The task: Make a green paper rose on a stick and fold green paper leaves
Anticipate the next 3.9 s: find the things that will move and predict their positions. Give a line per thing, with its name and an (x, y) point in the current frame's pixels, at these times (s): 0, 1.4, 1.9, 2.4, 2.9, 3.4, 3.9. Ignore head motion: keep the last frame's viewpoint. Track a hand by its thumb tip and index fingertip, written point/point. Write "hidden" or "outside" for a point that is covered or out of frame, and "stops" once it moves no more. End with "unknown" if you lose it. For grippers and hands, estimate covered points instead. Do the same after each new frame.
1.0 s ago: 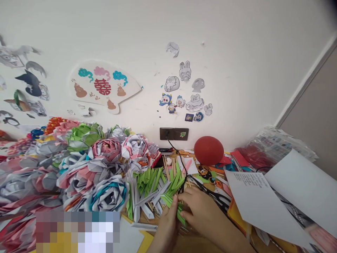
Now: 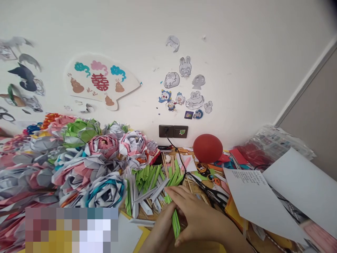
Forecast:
bunch of green and white folded paper strips: (175, 219) (175, 204) (168, 206) (161, 203) (162, 205) (174, 211) (161, 205)
white folded paper strip: hidden hidden (155, 181) (165, 190) (181, 178) (181, 190) (181, 202)
left hand: (182, 199)/(182, 204) (188, 202)/(193, 213) (176, 193)/(180, 200) (172, 191)/(170, 193) (156, 190)/(171, 185) (168, 193)/(182, 221) (161, 186)/(168, 183)
right hand: (175, 247)/(165, 189) (172, 186)/(168, 182) (168, 178)/(166, 180) (177, 198)/(174, 198) (185, 187)/(183, 183) (175, 206)/(176, 208) (185, 201)/(182, 199)

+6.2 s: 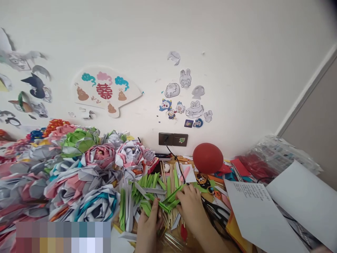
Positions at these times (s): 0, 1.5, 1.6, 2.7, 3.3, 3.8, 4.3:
bunch of green and white folded paper strips: (152, 207) (160, 211) (159, 211) (154, 209) (157, 210) (155, 211) (154, 208)
left hand: (159, 199)/(159, 213) (167, 204)/(165, 210) (165, 205)/(164, 215) (163, 202)/(161, 216) (163, 201)/(164, 218) (160, 199)/(164, 204) (159, 198)/(163, 203)
right hand: (181, 202)/(176, 201) (171, 207)/(160, 206) (170, 208)/(160, 202) (169, 207)/(160, 198) (172, 213)/(160, 205) (183, 221)/(171, 213) (189, 220)/(184, 220)

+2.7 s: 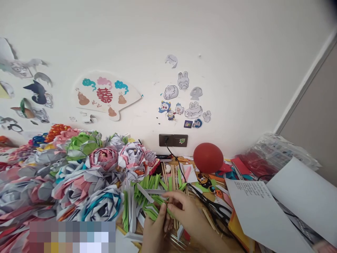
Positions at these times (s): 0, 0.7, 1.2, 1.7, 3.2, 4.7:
bunch of green and white folded paper strips: (157, 209) (160, 210) (158, 211) (157, 208) (170, 219) (167, 215)
white folded paper strip: (180, 231) (180, 231) (180, 231) (180, 218) hidden hidden
left hand: (166, 201)/(164, 215) (165, 201)/(167, 218) (162, 199)/(166, 204) (161, 198)/(166, 203) (172, 204)/(174, 216) (168, 205)/(172, 217)
right hand: (171, 207)/(163, 198) (174, 212)/(163, 205) (186, 220)/(174, 213) (192, 219)/(187, 219) outside/(167, 193) (165, 194)/(161, 192)

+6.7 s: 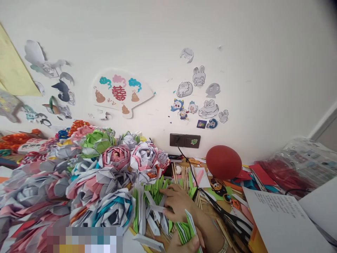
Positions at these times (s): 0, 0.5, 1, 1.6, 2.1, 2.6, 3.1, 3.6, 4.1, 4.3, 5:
bunch of green and white folded paper strips: hidden hidden (183, 226) (176, 218) (180, 219) (181, 220) (170, 214) (172, 212) (175, 214) (177, 217) (178, 219)
right hand: (164, 213)/(165, 211) (180, 196)/(168, 177) (178, 202)/(177, 201) (181, 204)/(184, 205) (188, 208)/(184, 216) (187, 209)/(183, 212) (177, 223)/(172, 209) (181, 227)/(169, 197) (191, 211)/(181, 206) (196, 217)/(182, 212) (190, 217)/(179, 224)

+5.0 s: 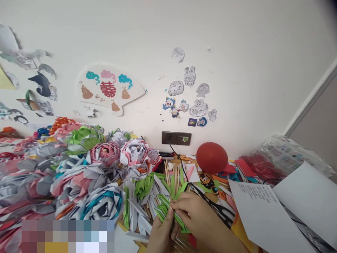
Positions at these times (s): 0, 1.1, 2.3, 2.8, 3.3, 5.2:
bunch of green and white folded paper strips: (168, 212) (173, 219) (168, 213) (174, 216) (176, 213) (178, 209)
left hand: (171, 206)/(174, 217) (177, 209)/(177, 217) (183, 215)/(176, 222) unknown
right hand: (179, 209)/(169, 217) (185, 250)/(167, 196) (168, 216)/(171, 215) (174, 209)/(171, 206) (181, 202)/(181, 205) (178, 203)/(174, 194)

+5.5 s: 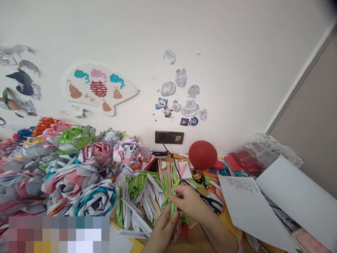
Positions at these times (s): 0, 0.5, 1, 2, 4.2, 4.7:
bunch of green and white folded paper strips: (173, 208) (172, 213) (172, 215) (167, 207) hidden (150, 198)
left hand: (180, 209)/(182, 211) (174, 205)/(178, 213) (175, 206)/(178, 211) (176, 207)/(176, 213) unknown
right hand: (173, 198)/(170, 201) (172, 200)/(170, 195) (169, 198)/(168, 195) (163, 180)/(160, 174) (157, 182)/(155, 181) (164, 187)/(160, 185)

